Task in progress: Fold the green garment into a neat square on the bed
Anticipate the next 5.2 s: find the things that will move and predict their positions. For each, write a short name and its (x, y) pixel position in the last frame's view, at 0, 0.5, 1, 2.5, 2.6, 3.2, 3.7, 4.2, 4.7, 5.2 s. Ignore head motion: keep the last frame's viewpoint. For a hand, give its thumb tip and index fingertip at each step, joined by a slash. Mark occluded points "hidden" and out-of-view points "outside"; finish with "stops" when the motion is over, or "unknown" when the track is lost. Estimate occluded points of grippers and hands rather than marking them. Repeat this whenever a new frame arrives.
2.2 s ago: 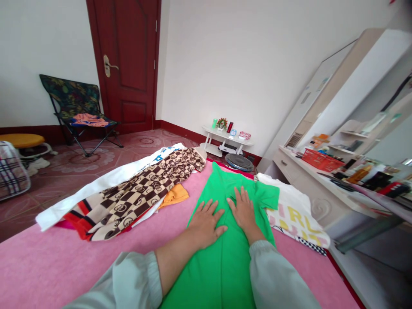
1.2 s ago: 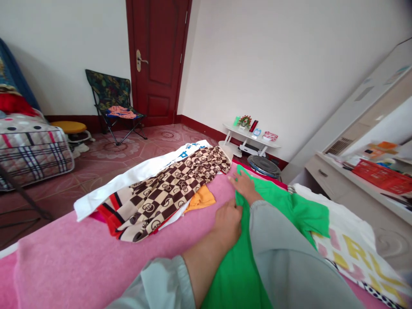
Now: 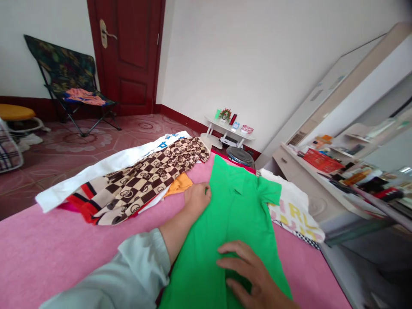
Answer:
green short-sleeved shirt: (232, 225) (234, 239) (237, 239) (237, 243) (237, 243) (240, 239) (236, 232) (235, 229) (234, 241) (230, 251)
left hand: (209, 190)/(209, 189) (204, 187)/(205, 188) (207, 189)/(207, 187) (213, 187)/(214, 179) (218, 193)/(219, 183) (235, 230)/(233, 210) (236, 231)/(237, 214) unknown
right hand: (231, 278)/(219, 263) outside outside outside outside (241, 299)/(229, 293) (274, 195)/(272, 194) (270, 195)/(272, 194) (246, 186)/(244, 177) outside

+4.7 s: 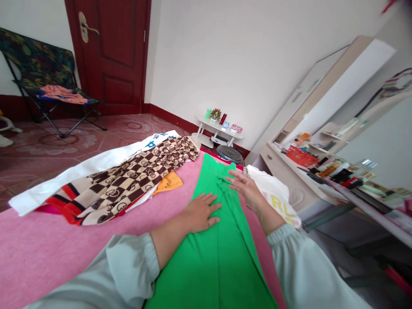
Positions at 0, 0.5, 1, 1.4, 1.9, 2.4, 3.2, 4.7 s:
green short-sleeved shirt: (219, 230) (218, 243) (215, 246) (210, 226) (213, 223) (210, 222) (207, 233) (207, 228)
left hand: (220, 221)/(223, 206) (220, 221)/(222, 207) (219, 205)/(220, 196) (217, 205)/(220, 198) (217, 207)/(219, 199) (216, 206)/(219, 198) (212, 210)/(217, 209) (218, 192)/(217, 183)
right hand: (230, 180)/(229, 172) outside outside/(222, 304) (229, 186)/(231, 184) (228, 170)/(230, 171) (220, 160)/(222, 158) (215, 221)/(221, 225) (208, 258)/(216, 226)

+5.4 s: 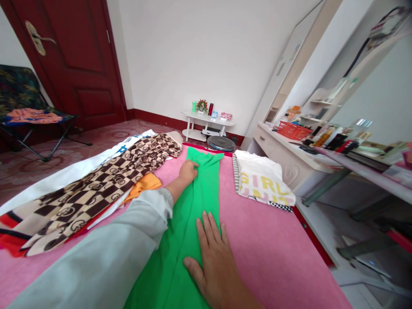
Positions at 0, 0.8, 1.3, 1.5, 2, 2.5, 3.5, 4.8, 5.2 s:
green short-sleeved shirt: (190, 219) (186, 248) (186, 248) (186, 248) (177, 255) (189, 217) (195, 204) (191, 208) (190, 209)
left hand: (195, 170)/(200, 165) (178, 269)/(192, 271) (153, 270)/(167, 283) (127, 277)/(148, 280) outside unknown
right hand: (187, 261)/(196, 221) (221, 221)/(216, 215) (220, 241)/(209, 234) (219, 298)/(200, 255) (207, 303)/(191, 305) (211, 201)/(207, 202) (211, 186)/(214, 175) unknown

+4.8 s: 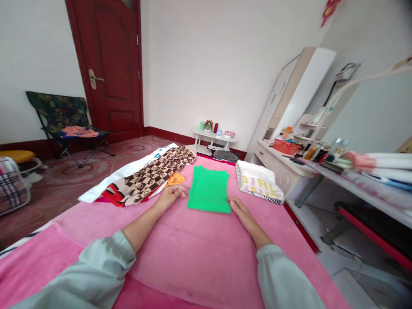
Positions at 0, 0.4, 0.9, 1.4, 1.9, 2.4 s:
left hand: (186, 189)/(188, 192) (186, 206)/(188, 206) (190, 202)/(191, 201) (187, 199)/(189, 192) (185, 207)/(190, 206) (191, 202)/(188, 202)

